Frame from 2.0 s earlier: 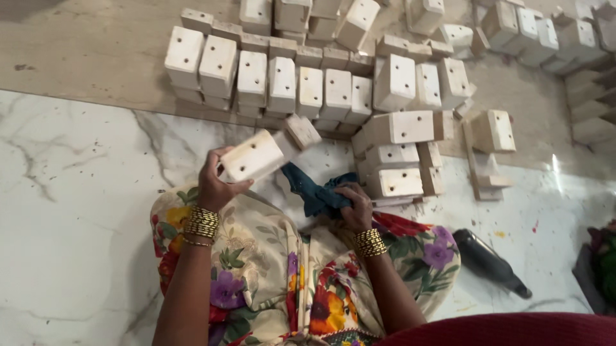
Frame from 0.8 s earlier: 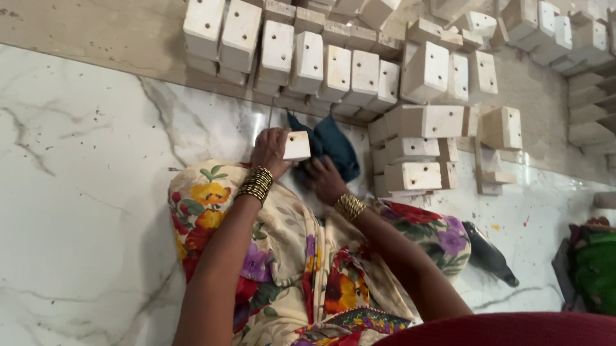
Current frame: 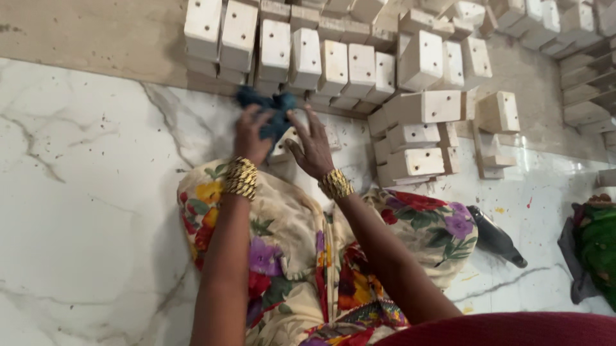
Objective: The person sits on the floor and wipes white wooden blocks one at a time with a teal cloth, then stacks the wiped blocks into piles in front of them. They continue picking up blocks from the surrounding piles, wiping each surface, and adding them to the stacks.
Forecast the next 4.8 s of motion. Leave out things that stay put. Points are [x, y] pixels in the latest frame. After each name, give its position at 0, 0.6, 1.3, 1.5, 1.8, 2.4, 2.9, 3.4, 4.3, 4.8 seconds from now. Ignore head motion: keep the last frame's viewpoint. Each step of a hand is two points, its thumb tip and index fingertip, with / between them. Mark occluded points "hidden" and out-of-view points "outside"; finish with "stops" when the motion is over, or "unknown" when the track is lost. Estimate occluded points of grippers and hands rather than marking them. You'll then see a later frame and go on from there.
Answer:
teal cloth: [269, 111] [252, 110] [288, 138] [288, 138] [288, 139] [240, 105] [237, 111] [216, 115] [236, 114] [271, 125]
white wooden block with two holes: [291, 144] [290, 167] [438, 131] [447, 128] stops
white wooden block with two holes: [239, 26] [239, 26] [239, 26] [239, 26] [239, 26] [239, 26] [239, 26] [235, 48] [324, 166] [453, 166]
left hand: [274, 134]/[268, 110] [241, 106]/[226, 103] [279, 134]/[269, 124] [280, 135]/[271, 125] [279, 135]/[269, 125] [229, 115]/[224, 110] [227, 118]/[225, 120] [206, 121]/[207, 126] [215, 114]/[219, 107] [253, 121]/[251, 111]
right hand: [282, 141]/[291, 109] [289, 187]/[298, 148] [445, 146]/[440, 119] [418, 135]/[413, 115] [409, 121]/[403, 99] [325, 137]/[322, 108] unknown

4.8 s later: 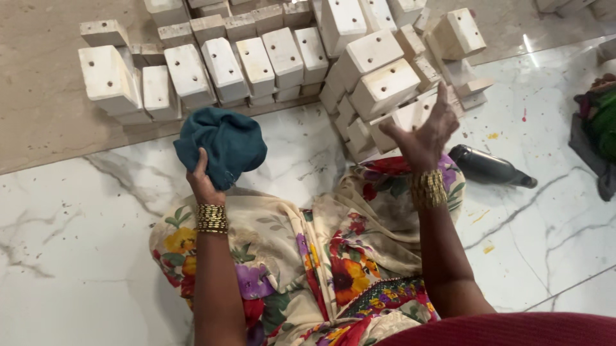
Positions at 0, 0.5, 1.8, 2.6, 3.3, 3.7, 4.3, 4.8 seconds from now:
teal cloth: [222, 144] [231, 146] [273, 165] [272, 161] [271, 164] [299, 182] [307, 190] [306, 188]
white wooden block with two holes: [409, 120] [399, 109] [405, 106] stops
white wooden block with two holes: [104, 74] [104, 74] [104, 74] [104, 74] [126, 98] [241, 37] [309, 29] [307, 17]
left hand: [201, 149]/[197, 138] [214, 149]/[210, 140] [258, 157]/[261, 155] [144, 107]/[77, 117] [130, 120]/[110, 121] [256, 50]/[216, 51] [313, 34]/[287, 18] [354, 3]/outside
right hand: [377, 127]/[443, 83] [368, 115]/[429, 80] [290, 195]/[299, 142] [283, 185]/[264, 155] [284, 184]/[263, 159] [314, 193]/[288, 184] [291, 205]/[273, 196] [297, 205]/[273, 196]

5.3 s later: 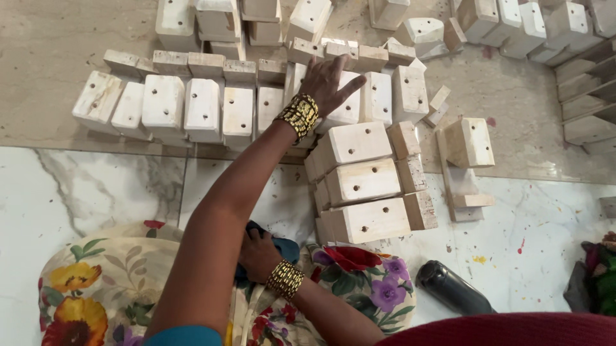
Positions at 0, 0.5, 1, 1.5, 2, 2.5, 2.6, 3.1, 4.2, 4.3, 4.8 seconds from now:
teal cloth: [269, 250] [247, 247] [246, 248] [244, 239] [250, 237] [250, 237] [249, 238] [248, 239] [247, 246] [238, 233] [250, 171]
brown-streaked white wooden block: [98, 97] [98, 97] [101, 105] [112, 160] [172, 181] [260, 79] [272, 79] [267, 88] stops
white wooden block with two holes: [130, 106] [130, 106] [130, 106] [130, 106] [130, 106] [130, 106] [130, 106] [130, 106] [125, 116] [122, 117] [175, 94]
left hand: [369, 76]/[351, 53] [151, 94]/[101, 76] [124, 115]/[74, 101] [140, 159]/[90, 171] [164, 185]/[156, 174] [280, 74]/[231, 58] [286, 72]/[244, 60] [267, 83]/[249, 78] [123, 118]/[95, 121] [116, 120]/[94, 126] [200, 116]/[164, 110]
right hand: [248, 266]/[231, 244] [250, 262]/[222, 246] [252, 269]/[223, 245] [252, 257]/[223, 234] [253, 252]/[230, 225] [252, 254]/[226, 227] [250, 255]/[226, 228] [251, 254]/[224, 231] [254, 261]/[230, 230] [252, 248]/[234, 216] [252, 177]/[268, 138]

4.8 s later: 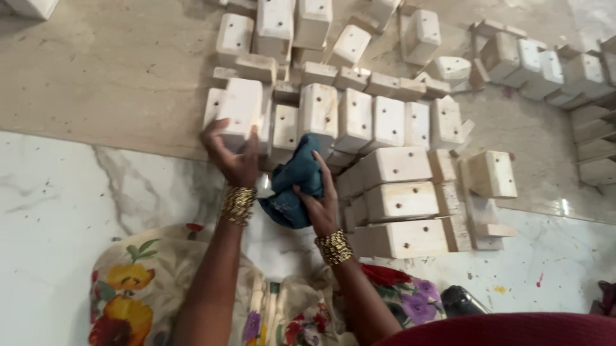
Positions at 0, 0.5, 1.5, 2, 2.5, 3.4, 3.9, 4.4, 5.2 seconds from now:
teal cloth: [295, 185] [294, 193] [292, 197] [269, 213] [245, 234] [204, 186] [210, 194] [308, 193] [204, 208]
white wooden block with two holes: [241, 110] [287, 113] stops
left hand: [254, 130]/[225, 123] [286, 138]/[265, 113] [263, 143]/[240, 129] [240, 197]/[264, 190] [231, 210]/[241, 201] [170, 170]/[185, 164] [197, 172]/[218, 167] [183, 179]/[194, 172] [127, 177]/[138, 171]
right hand: [296, 191]/[314, 155] [294, 195]/[310, 161] [293, 199]/[305, 164] [266, 227]/[273, 186] [255, 284]/[260, 238] [200, 141]/[193, 90] [200, 184]/[204, 146] [309, 204]/[324, 171] [203, 246]/[189, 231]

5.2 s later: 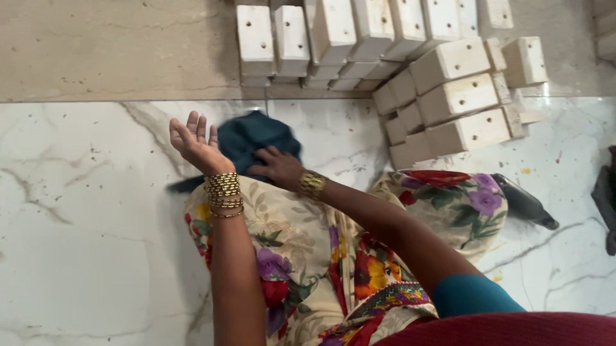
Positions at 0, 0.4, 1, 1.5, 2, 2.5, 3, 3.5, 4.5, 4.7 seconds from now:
teal cloth: [252, 144] [344, 163] [294, 159] [298, 152] [260, 101] [256, 102] [262, 107] [277, 120] [227, 111] [229, 109]
white wooden block with two holes: [467, 95] [467, 95] [467, 95] [467, 95] [467, 95] [467, 95] [467, 95] [458, 96] [249, 18] [252, 17]
white wooden block with two holes: [478, 130] [478, 130] [478, 130] [467, 126] [426, 133] [288, 22] [299, 7] stops
left hand: [173, 124]/[174, 119] [260, 125]/[256, 118] [285, 143]/[291, 141] [271, 134]/[284, 134] [227, 90]/[253, 74] [221, 87]/[256, 76] [229, 91]/[262, 81] [246, 102]/[277, 94] [186, 107]/[213, 87] [188, 103]/[216, 84]
right hand: [261, 180]/[244, 169] [367, 173]/[350, 163] [351, 171]/[355, 146] [424, 127]/[481, 83] [402, 165]/[442, 80] [299, 53]/outside [317, 95]/[307, 38] [424, 107]/[485, 53] [264, 46]/outside [263, 45]/outside

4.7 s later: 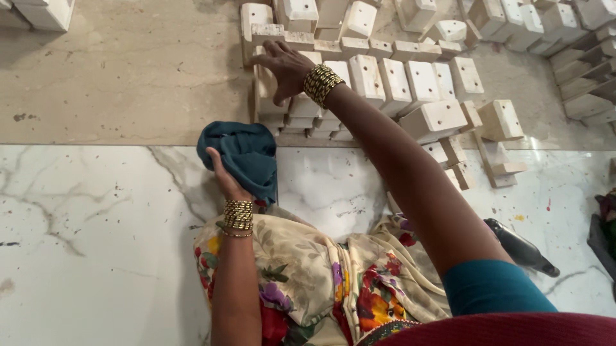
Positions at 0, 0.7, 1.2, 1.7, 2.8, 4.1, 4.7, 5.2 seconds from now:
teal cloth: [243, 157] [266, 168] [277, 185] [260, 182] [354, 167] [348, 168] [337, 197] [342, 194]
white wooden block with two holes: [446, 185] [446, 185] [429, 196] [376, 224] [342, 190] [300, 185] [262, 175] [269, 183]
left hand: [208, 151]/[233, 135] [238, 154]/[263, 146] [257, 169]/[270, 163] [236, 173]/[247, 160] [340, 207]/[326, 171] [298, 197]/[282, 174] [272, 182]/[243, 170] [358, 188]/[342, 161]
right hand: [277, 105]/[237, 59] [336, 196]/[333, 177] [400, 200]/[437, 165] [337, 245]/[357, 201] [356, 189]/[346, 163] [362, 182]/[369, 158] [342, 208]/[341, 185] [324, 219]/[326, 185]

